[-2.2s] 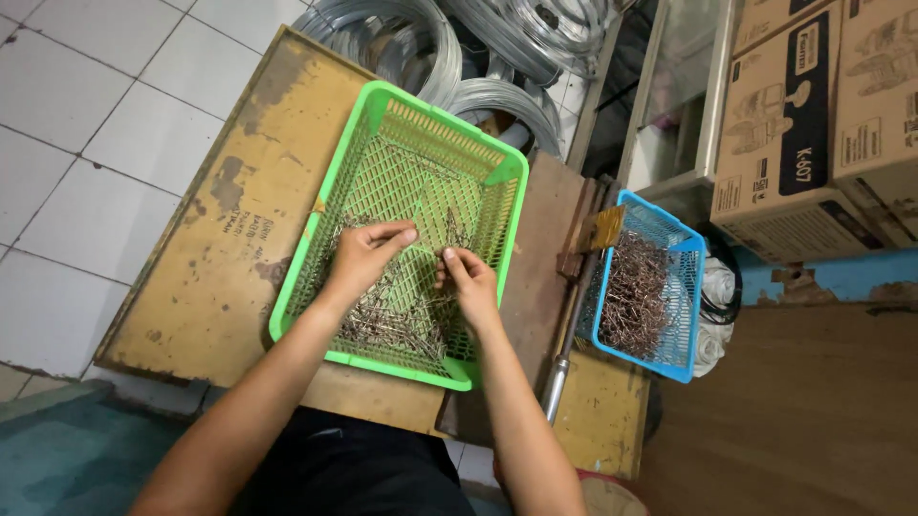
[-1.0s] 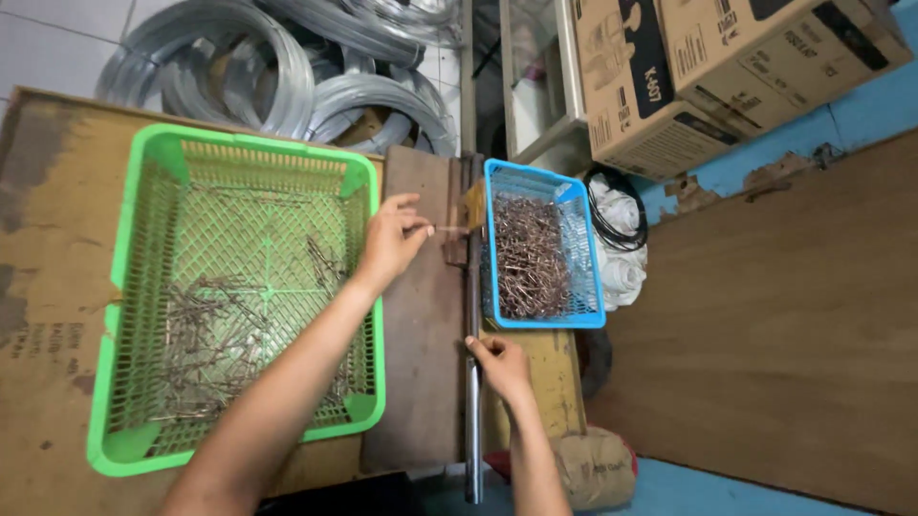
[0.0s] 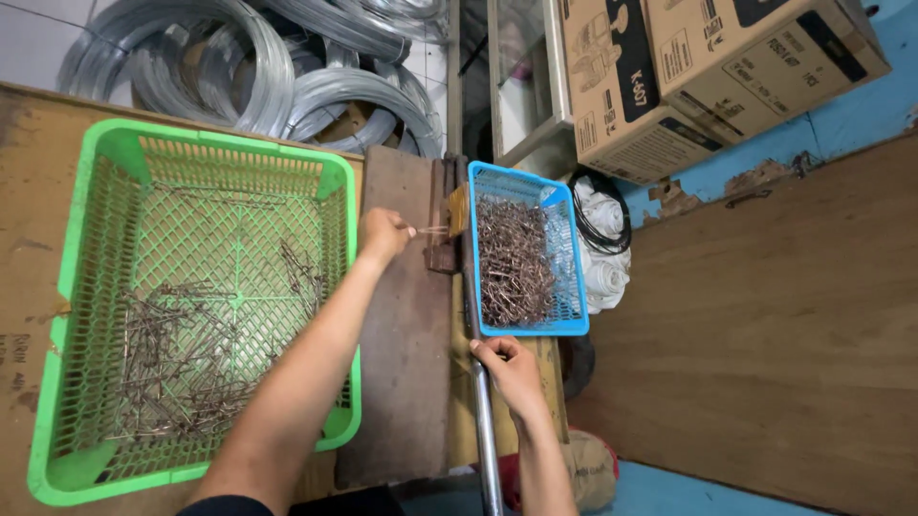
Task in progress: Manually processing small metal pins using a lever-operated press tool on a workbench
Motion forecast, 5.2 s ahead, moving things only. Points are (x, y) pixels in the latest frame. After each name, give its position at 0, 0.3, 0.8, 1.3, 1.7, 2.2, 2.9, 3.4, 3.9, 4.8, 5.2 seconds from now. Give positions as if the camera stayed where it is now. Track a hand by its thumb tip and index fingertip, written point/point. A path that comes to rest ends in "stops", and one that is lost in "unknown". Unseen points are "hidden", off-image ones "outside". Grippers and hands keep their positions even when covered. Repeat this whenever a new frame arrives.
steel press lever with chrome handle: (478, 365) (475, 365) (465, 365) (459, 369) (457, 364) (453, 364) (451, 362) (451, 365) (468, 369) (444, 365) (450, 364)
small metal wire pin: (432, 231) (438, 234) (448, 237) (456, 238) (457, 235) (457, 234) (451, 234) (451, 232) (450, 236) (415, 240) (471, 305)
left hand: (415, 234)/(408, 225) (426, 232)/(415, 217) (438, 236)/(434, 231) (439, 236)/(438, 230) (442, 232)/(441, 228) (443, 233)/(443, 229) (443, 234)/(445, 227) (443, 233)/(441, 228) (441, 237)/(442, 233) (400, 247)/(396, 237) (458, 305)/(457, 295)
right hand: (473, 346)/(481, 357) (470, 345)/(477, 356) (462, 346)/(469, 357) (457, 347)/(459, 357) (464, 326)/(442, 372) (456, 322)/(441, 372) (454, 325)/(438, 368) (455, 334)/(443, 356) (464, 342)/(471, 353) (445, 347)/(457, 353) (488, 310)/(496, 306)

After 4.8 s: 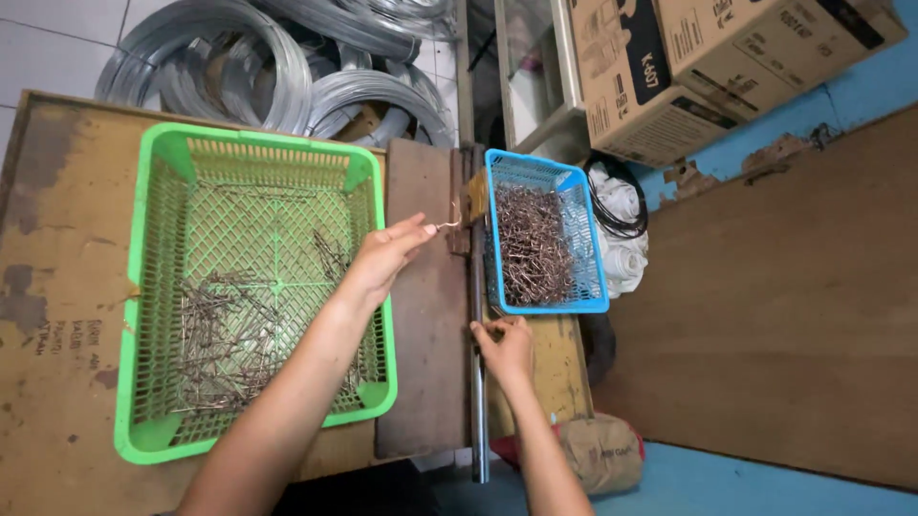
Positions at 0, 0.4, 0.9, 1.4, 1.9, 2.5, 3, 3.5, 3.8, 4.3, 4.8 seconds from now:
small metal wire pin: (448, 224) (502, 282) (550, 280) hidden hidden hidden hidden hidden hidden hidden hidden
small metal wire pin: hidden hidden hidden hidden hidden (271, 298) (303, 297) (303, 298) (292, 280) (299, 289) (348, 266)
left hand: (435, 230)/(429, 223) (490, 283)/(488, 274) (544, 277)/(547, 271) (394, 300)/(398, 295) (251, 325)/(249, 315) (254, 309)/(251, 300) (308, 316)/(310, 306) (288, 299)/(286, 279) (253, 284)/(250, 268) (274, 294)/(274, 282) (328, 273)/(322, 263)
right hand: (476, 327)/(487, 333) (518, 286)/(526, 282) (564, 291)/(569, 300) (499, 276)/(502, 274) (282, 323)/(281, 301) (299, 294)/(302, 286) (301, 295)/(306, 285) (305, 295)/(304, 296) (324, 274)/(323, 266) (321, 281)/(320, 270) (473, 291)/(479, 286)

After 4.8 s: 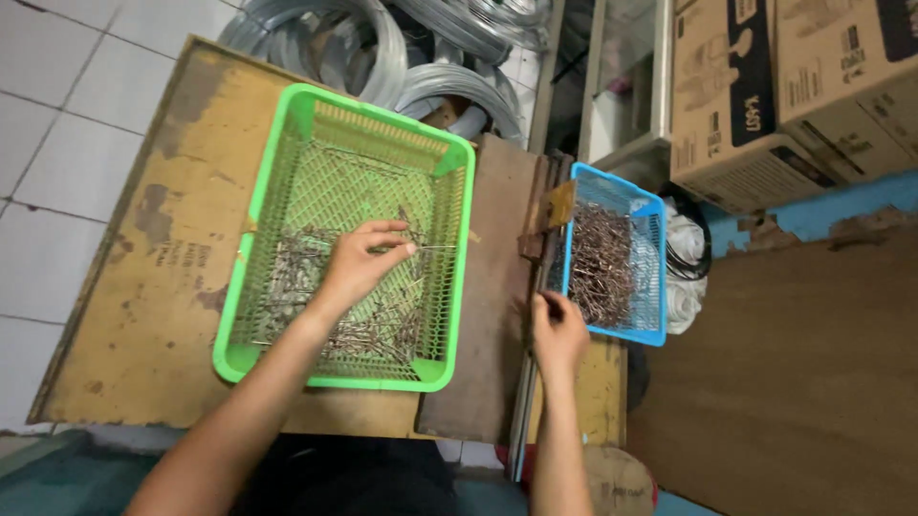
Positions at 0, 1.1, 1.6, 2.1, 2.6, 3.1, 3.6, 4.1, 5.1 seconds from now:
steel press lever with chrome handle: (529, 354) (570, 344) (560, 343) (551, 342) (546, 342) (537, 345) (532, 350) (591, 334) (530, 346)
small metal wire pin: (433, 248) (537, 222) (548, 228) (555, 230) (559, 224) (556, 225) (551, 226) (548, 230) (541, 247)
left hand: (414, 250)/(409, 241) (530, 219)/(522, 224) (540, 225)/(535, 222) (542, 225)/(540, 222) (548, 220)/(548, 223) (545, 225)/(547, 222) (541, 227)/(542, 222) (542, 230)/(544, 227) (523, 249)/(522, 244)
right hand: (538, 298)/(544, 294) (575, 330)/(573, 346) (566, 330)/(558, 339) (561, 314)/(531, 335) (544, 302)/(517, 344) (542, 314)/(517, 348) (528, 329)/(533, 341) (583, 311)/(587, 323) (530, 334)/(538, 339)

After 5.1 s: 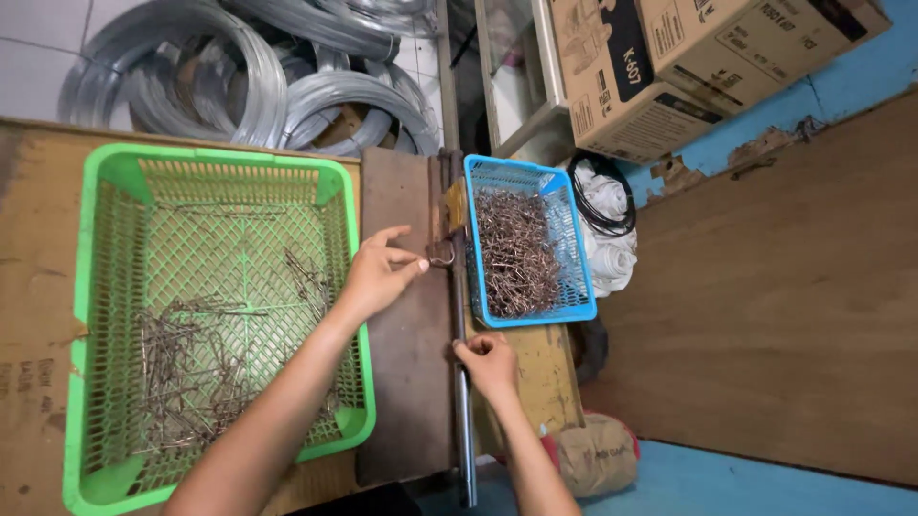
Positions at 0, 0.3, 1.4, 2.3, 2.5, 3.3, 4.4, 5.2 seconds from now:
steel press lever with chrome handle: (460, 361) (466, 361) (466, 361) (466, 361) (466, 361) (466, 361) (494, 349) (492, 353)
small metal wire pin: (442, 261) (487, 309) hidden hidden hidden hidden hidden hidden
small metal wire pin: hidden hidden hidden hidden (257, 305) (405, 297) (438, 220) (450, 231)
left hand: (423, 268)/(422, 262) (475, 310)/(478, 304) (413, 310)/(416, 303) (220, 305)/(220, 293) (231, 306)/(230, 287) (379, 301)/(378, 290) (419, 218)/(419, 211) (438, 232)/(435, 225)
right hand: (459, 348)/(469, 350) (505, 308)/(513, 310) (517, 277)/(517, 270) (258, 315)/(261, 308) (287, 303)/(286, 294) (453, 296)/(455, 297) (493, 329)/(489, 337) (490, 333)/(485, 339)

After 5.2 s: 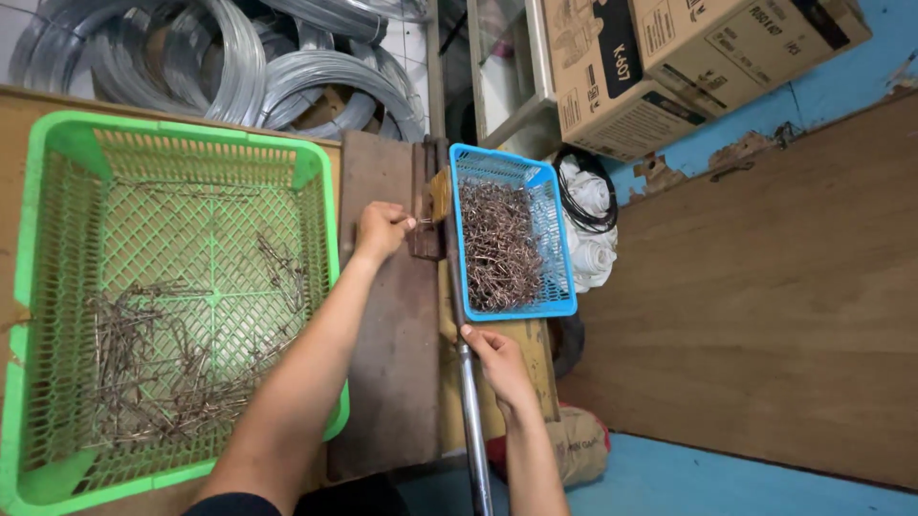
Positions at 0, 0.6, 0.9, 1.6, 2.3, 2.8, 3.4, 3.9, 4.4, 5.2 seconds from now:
steel press lever with chrome handle: (465, 350) (448, 354) (448, 354) (441, 350) (439, 355) (458, 349) (435, 351) stops
small metal wire pin: (426, 222) (436, 222) (440, 222) (433, 216) (432, 218) (429, 228) (412, 260) (481, 297) hidden hidden
left hand: (414, 223)/(410, 215) (422, 222)/(420, 219) (424, 220)/(422, 214) (423, 215)/(426, 215) (421, 220)/(423, 216) (419, 230)/(421, 222) (396, 266)/(396, 260) (468, 291)/(467, 283) (514, 230)/(520, 218) (223, 360)/(225, 340)
right hand: (463, 329)/(458, 335) (450, 333)/(439, 342) (454, 317)/(435, 359) (437, 311)/(426, 356) (440, 324)/(439, 336) (454, 319)/(460, 335) (431, 329)/(435, 336) (495, 302)/(502, 295) (538, 237)/(545, 240) (281, 339)/(278, 332)

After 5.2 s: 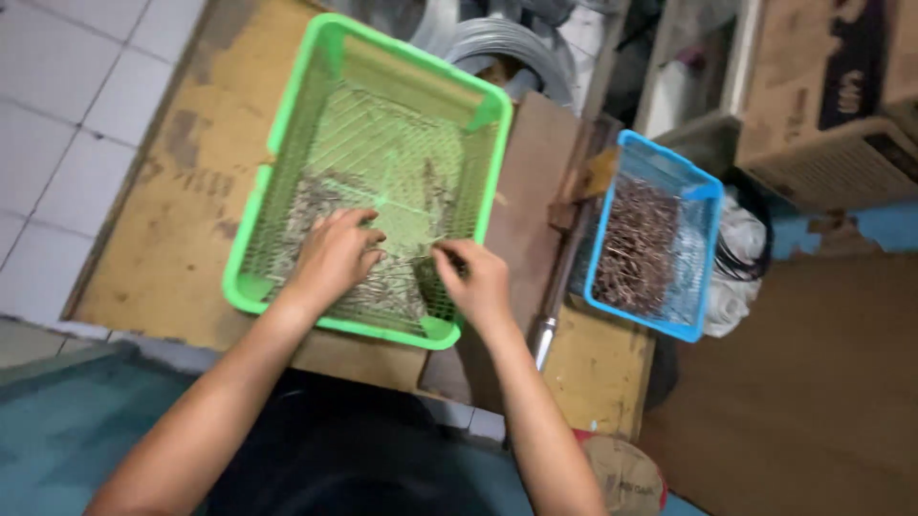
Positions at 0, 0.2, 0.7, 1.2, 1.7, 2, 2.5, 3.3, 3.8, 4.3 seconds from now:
steel press lever with chrome handle: (549, 324) (549, 324) (549, 324) (549, 324) (549, 324) (549, 324) (549, 324) (605, 320) (591, 325) (568, 323)
small metal wire pin: hidden hidden hidden (385, 234) (385, 237) (390, 239) (450, 228) (561, 184) (571, 193) (591, 203)
left hand: (377, 257)/(383, 241) (367, 271)/(367, 254) (377, 247)/(377, 223) (369, 231)/(370, 220) (372, 235)/(371, 222) (377, 244)/(374, 233) (426, 228)/(421, 218) (552, 175)/(543, 176) (561, 187)/(557, 183) (577, 196)/(573, 197)
right hand: (432, 254)/(434, 246) (400, 269)/(405, 261) (398, 245)/(395, 242) (398, 238)/(393, 233) (399, 238)/(395, 234) (401, 239)/(400, 233) (562, 320)/(567, 316) (619, 308)/(592, 305) (605, 312)/(582, 309) (574, 307)/(562, 305)

